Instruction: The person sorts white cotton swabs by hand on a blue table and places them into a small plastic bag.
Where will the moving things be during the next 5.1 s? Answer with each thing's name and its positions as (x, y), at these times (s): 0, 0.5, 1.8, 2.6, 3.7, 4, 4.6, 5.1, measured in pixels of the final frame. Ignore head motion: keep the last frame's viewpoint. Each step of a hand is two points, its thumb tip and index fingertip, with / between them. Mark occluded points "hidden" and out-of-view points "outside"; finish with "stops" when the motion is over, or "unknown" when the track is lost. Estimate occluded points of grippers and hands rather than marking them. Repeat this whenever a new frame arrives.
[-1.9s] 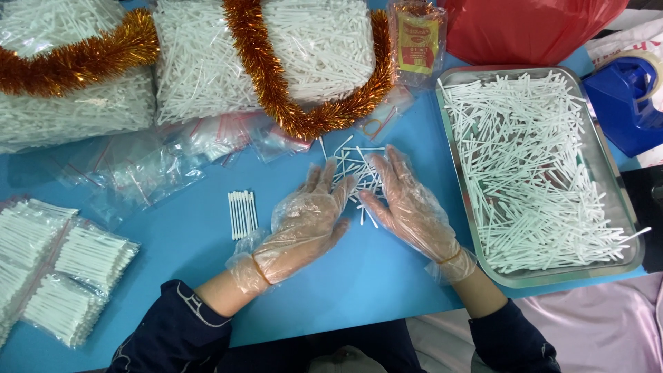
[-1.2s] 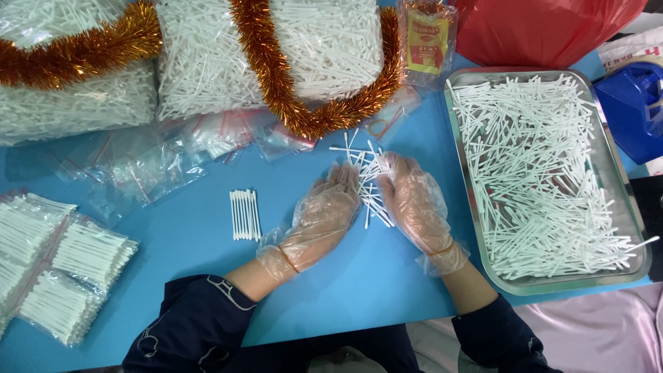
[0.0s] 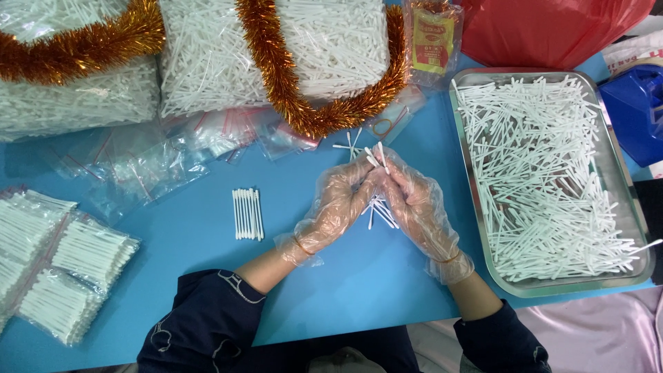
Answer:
small bunch of white cotton swabs: (377, 160) (383, 172) (377, 191) (364, 194) (355, 188) (350, 196) (338, 212) (327, 227)
left hand: (394, 170)/(398, 161) (392, 181)/(401, 180) (369, 203)/(382, 196) (358, 199)/(356, 196) (355, 198)/(365, 203) (357, 226)/(365, 221) (335, 245)/(329, 247) (331, 237)/(322, 252)
right hand: (383, 175)/(379, 149) (385, 190)/(404, 135) (377, 194)/(379, 178) (372, 188)/(377, 183) (356, 213)/(364, 188) (353, 222)/(349, 204) (328, 240)/(319, 221) (332, 228)/(320, 197)

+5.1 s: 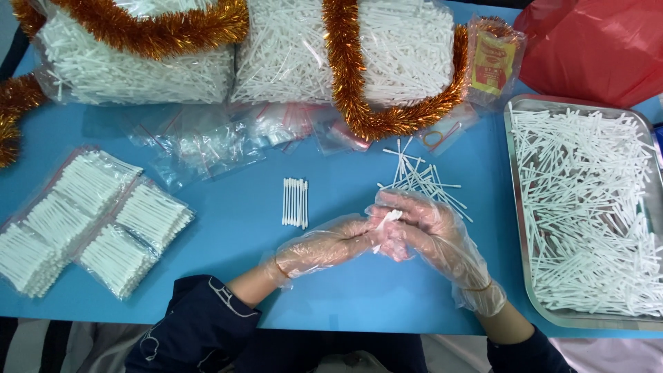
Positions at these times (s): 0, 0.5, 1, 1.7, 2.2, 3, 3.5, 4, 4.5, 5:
small bunch of white cotton swabs: (385, 224) (381, 215) (327, 214) (292, 212) hidden hidden hidden hidden hidden hidden
small bunch of white cotton swabs: hidden hidden hidden hidden hidden hidden hidden hidden (413, 169) (392, 180)
left hand: (390, 233)/(378, 246) (376, 232)/(390, 246) (339, 230)/(347, 210) (284, 231)/(278, 190) (306, 219)/(311, 177) (376, 196)/(380, 195) (391, 194)/(382, 195) (413, 196)/(407, 152) (404, 186)/(413, 179) (402, 187)/(414, 178)
right hand: (390, 226)/(381, 195) (374, 219)/(368, 202) (337, 219)/(330, 210) (298, 240)/(276, 225) (331, 212)/(323, 198) (407, 201)/(408, 191) (432, 181)/(428, 171) (423, 185)/(420, 175) (451, 172)/(450, 161) (414, 193)/(416, 187)

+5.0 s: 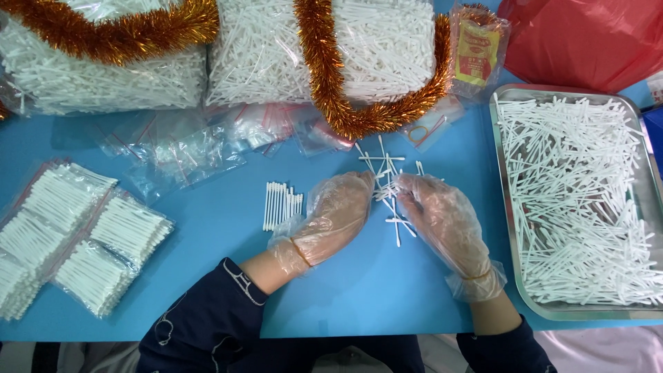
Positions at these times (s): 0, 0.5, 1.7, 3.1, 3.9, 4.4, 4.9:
small bunch of white cotton swabs: (373, 180) (372, 184) (390, 184) (372, 170) (401, 209) (375, 212) (358, 186)
left hand: (383, 187)/(395, 177) (387, 177)/(395, 174) (394, 198)/(403, 200) (376, 174)/(389, 176) (400, 228)/(410, 225) (383, 218)/(388, 212) (364, 192)/(375, 196)
right hand: (397, 192)/(398, 186) (407, 183)/(404, 170) (405, 182)/(401, 169) (403, 208)/(390, 206) (401, 216)/(410, 237) (382, 213)/(379, 204) (397, 215)/(404, 209)

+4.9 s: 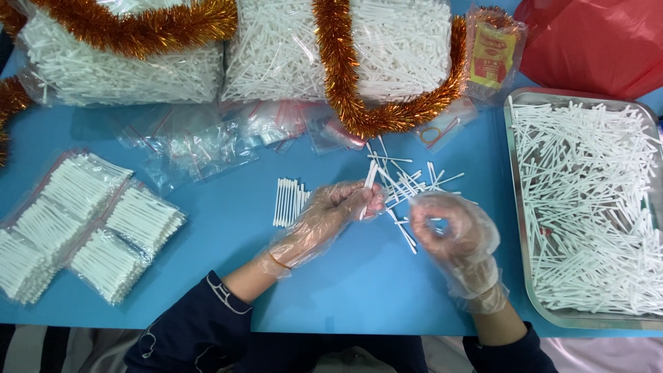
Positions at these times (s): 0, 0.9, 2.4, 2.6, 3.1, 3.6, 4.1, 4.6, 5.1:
small clear zip bag: hidden hidden hidden hidden hidden (137, 168) (159, 168) (165, 184) (229, 207)
small bunch of white cotton swabs: (369, 184) (352, 231) hidden hidden hidden hidden hidden hidden hidden
left hand: (375, 190)/(385, 195) (367, 239)/(374, 235) (265, 225)/(261, 180) (260, 224)/(261, 190) (235, 218)/(235, 187) (138, 198)/(120, 175) (147, 193)/(134, 173) (215, 233)/(160, 153) (273, 227)/(240, 185)
right hand: (408, 215)/(415, 208) (368, 236)/(357, 207) (290, 211)/(259, 225) (281, 226)/(257, 207) (255, 238)/(245, 213) (202, 200)/(175, 154) (213, 177)/(203, 156) (218, 199)/(196, 162) (263, 217)/(251, 190)

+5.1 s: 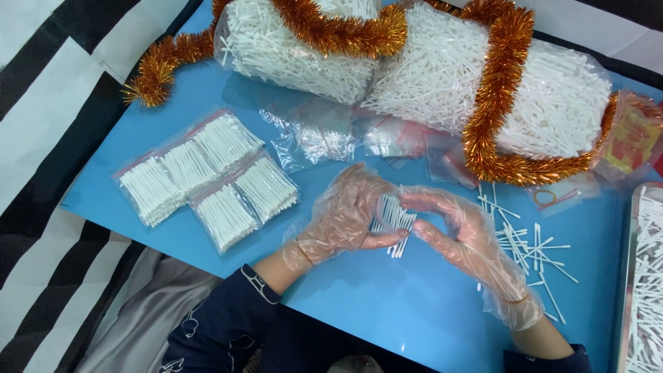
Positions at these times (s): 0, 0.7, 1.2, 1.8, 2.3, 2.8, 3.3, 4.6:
small clear zip bag: (387, 207) (391, 218) (420, 187) (396, 218) (398, 194) (396, 197) (393, 221) (351, 211)
left hand: (408, 237)/(399, 190) (408, 257)/(384, 209) (405, 231)/(389, 198) (407, 235)/(392, 223) (388, 208)/(374, 219) (393, 226)/(377, 233) (396, 239)/(393, 196) (380, 221)/(379, 224)
right hand: (410, 225)/(402, 197) (399, 246)/(394, 225) (416, 218)/(418, 215) (397, 231)/(395, 225) (424, 211)/(426, 216) (423, 209)/(428, 206) (421, 216)/(412, 209) (431, 236)/(425, 217)

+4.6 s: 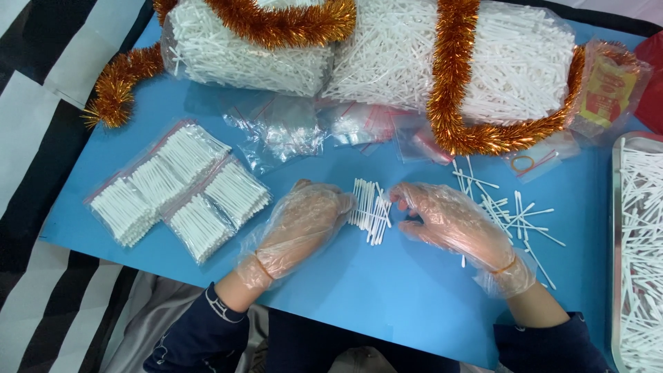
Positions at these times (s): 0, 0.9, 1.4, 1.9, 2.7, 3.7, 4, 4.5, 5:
aligned bundle of white cotton swabs: (370, 210) (378, 207) (389, 211) (399, 215) (380, 215) (368, 240) (374, 233) (384, 221) (393, 210)
small clear zip bag: (321, 207) (294, 225) stops
left hand: (344, 214)/(345, 217) (403, 223)/(361, 195) (377, 230)/(368, 210) (389, 215)/(378, 227) (422, 224)/(402, 220) (403, 238)/(395, 221) (410, 249)/(395, 214) (376, 274)/(360, 189) (333, 248)/(301, 196)
right hand: (401, 222)/(394, 203) (405, 216)/(378, 170) (408, 228)/(388, 209) (401, 231)/(392, 210) (408, 225)/(388, 180) (373, 253)/(353, 222) (379, 256)/(366, 232) (367, 271)/(358, 245) (398, 216)/(405, 216)

